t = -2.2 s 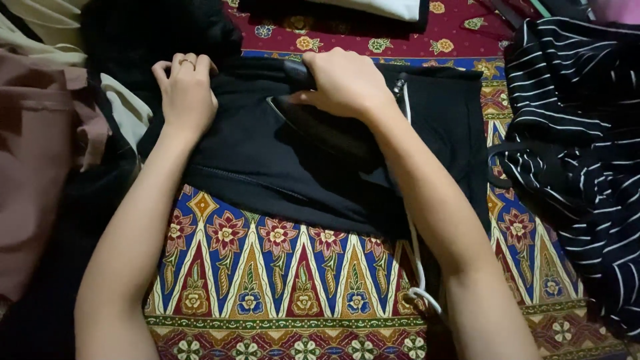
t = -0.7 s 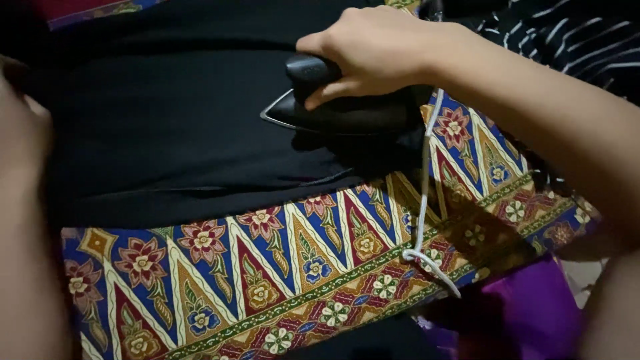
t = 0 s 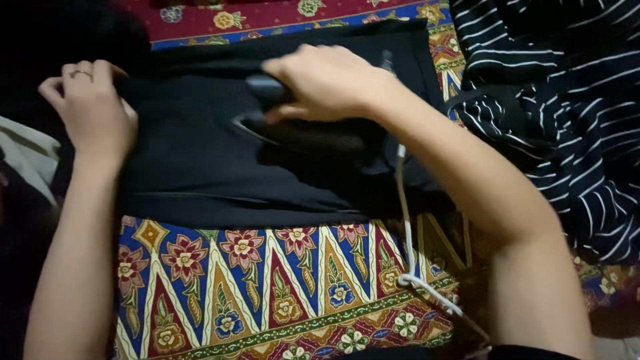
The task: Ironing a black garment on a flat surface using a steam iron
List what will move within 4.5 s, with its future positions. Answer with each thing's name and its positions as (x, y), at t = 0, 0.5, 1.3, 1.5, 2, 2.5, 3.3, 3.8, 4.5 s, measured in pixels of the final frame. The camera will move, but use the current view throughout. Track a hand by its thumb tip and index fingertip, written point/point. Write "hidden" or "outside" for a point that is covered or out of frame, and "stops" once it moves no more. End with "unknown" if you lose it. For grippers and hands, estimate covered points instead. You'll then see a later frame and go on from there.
black iron with white cord: (310, 127) (333, 139) (334, 129) (326, 127) (270, 117) (269, 117) (247, 151) (224, 114) (161, 154)
left hand: (107, 99)/(113, 73) (107, 96)/(113, 71) (106, 94)/(112, 75) (106, 95)/(113, 76) (109, 86)/(108, 66) (243, 87)/(252, 106) (267, 127)/(246, 133) (247, 82)/(225, 106) (181, 115)/(160, 145)
right hand: (271, 124)/(286, 88) (290, 138)/(312, 106) (309, 122)/(314, 91) (290, 110)/(298, 78) (318, 52)/(313, 38) (376, 67)/(382, 40) (384, 68)/(383, 37) stops

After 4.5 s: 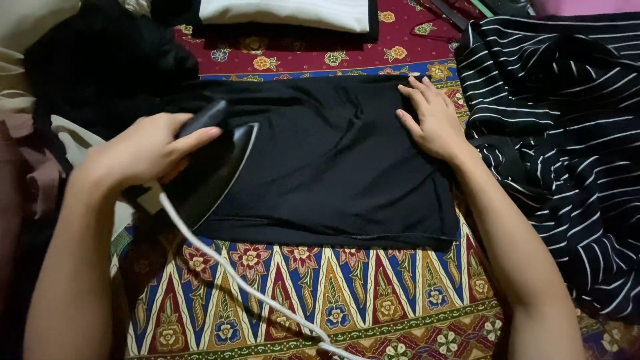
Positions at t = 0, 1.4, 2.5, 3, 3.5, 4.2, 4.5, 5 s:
black iron with white cord: (198, 168) (207, 176) (256, 121) (213, 170) (271, 126) (305, 112) (264, 128) (381, 125)
left hand: (221, 137)/(198, 161) (220, 147)/(195, 165) (275, 82)/(249, 102) (240, 145)/(207, 155) (300, 97)/(273, 111) (275, 82)/(286, 84) (182, 103)/(183, 90) (176, 105)/(187, 82)
right hand: (399, 111)/(400, 88) outside unknown

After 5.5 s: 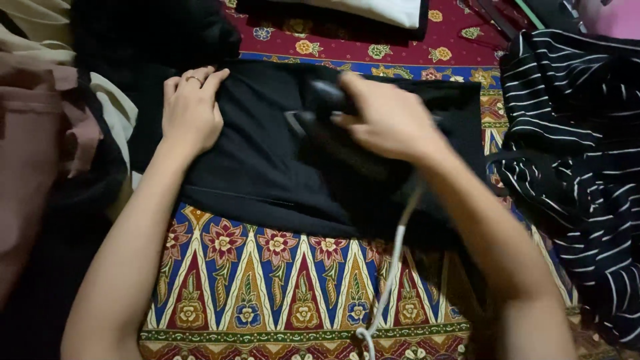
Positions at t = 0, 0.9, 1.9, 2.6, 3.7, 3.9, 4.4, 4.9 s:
black iron with white cord: (350, 138) (445, 144) (427, 130) (346, 120) (384, 146) (359, 130) (391, 132) (429, 155)
left hand: (211, 102)/(226, 71) (207, 101)/(221, 69) (229, 102)/(232, 75) (211, 103)/(225, 73) (204, 104)/(214, 80) (205, 104)/(213, 83) (206, 106)/(218, 79) (208, 108)/(221, 79)
right hand: (338, 122)/(344, 97) (428, 119)/(451, 103) (407, 106)/(430, 95) (317, 101)/(338, 84) (360, 128)/(379, 110) (332, 113)/(353, 92) (370, 116)/(382, 103) (413, 144)/(428, 134)

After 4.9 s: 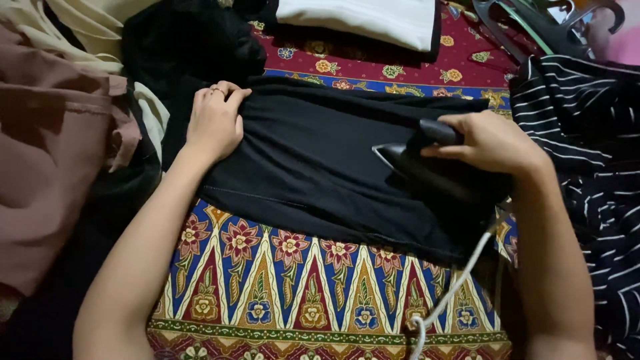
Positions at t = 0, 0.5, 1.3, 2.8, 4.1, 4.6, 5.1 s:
black iron with white cord: (440, 165) (346, 135) (431, 147) (446, 164) (382, 170) (387, 177) (364, 163)
left hand: (235, 116)/(249, 90) (231, 112)/(244, 88) (231, 113)/(245, 89) (228, 112)/(243, 89) (221, 107)/(237, 86) stops
right hand: (425, 154)/(439, 146) (315, 120)/(330, 102) (414, 132)/(435, 126) (432, 155)/(441, 149) (358, 157)/(377, 143) (361, 163)/(378, 144) (333, 147)/(356, 130)

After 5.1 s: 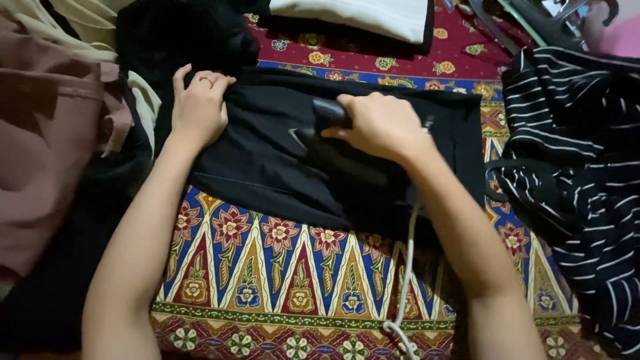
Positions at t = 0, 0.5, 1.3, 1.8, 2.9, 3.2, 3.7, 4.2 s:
black iron with white cord: (355, 150) (356, 150) (376, 141) (370, 140) (375, 151) (375, 150) (373, 153) (365, 137)
left hand: (218, 99)/(233, 81) (219, 98)/(233, 80) (214, 125)/(225, 103) (221, 122)/(224, 111) (239, 103)/(237, 88) (239, 101)/(237, 88) (241, 110)/(241, 94) (250, 90)/(243, 78)
right hand: (324, 134)/(348, 118) (325, 135)/(339, 115) (351, 125)/(370, 106) (343, 122)/(365, 98) (349, 135)/(369, 114) (350, 136)/(369, 116) (352, 136)/(371, 115) (346, 115)/(368, 96)

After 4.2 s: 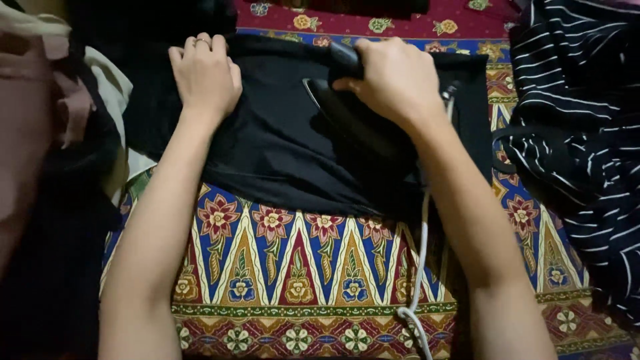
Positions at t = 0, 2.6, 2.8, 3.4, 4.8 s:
black iron with white cord: (360, 108) hidden (312, 113) (307, 112) (315, 128)
left hand: (228, 61)/(219, 48) (223, 70)/(221, 66) (224, 75)/(220, 66) (226, 37)/(215, 40) (228, 51)/(222, 52)

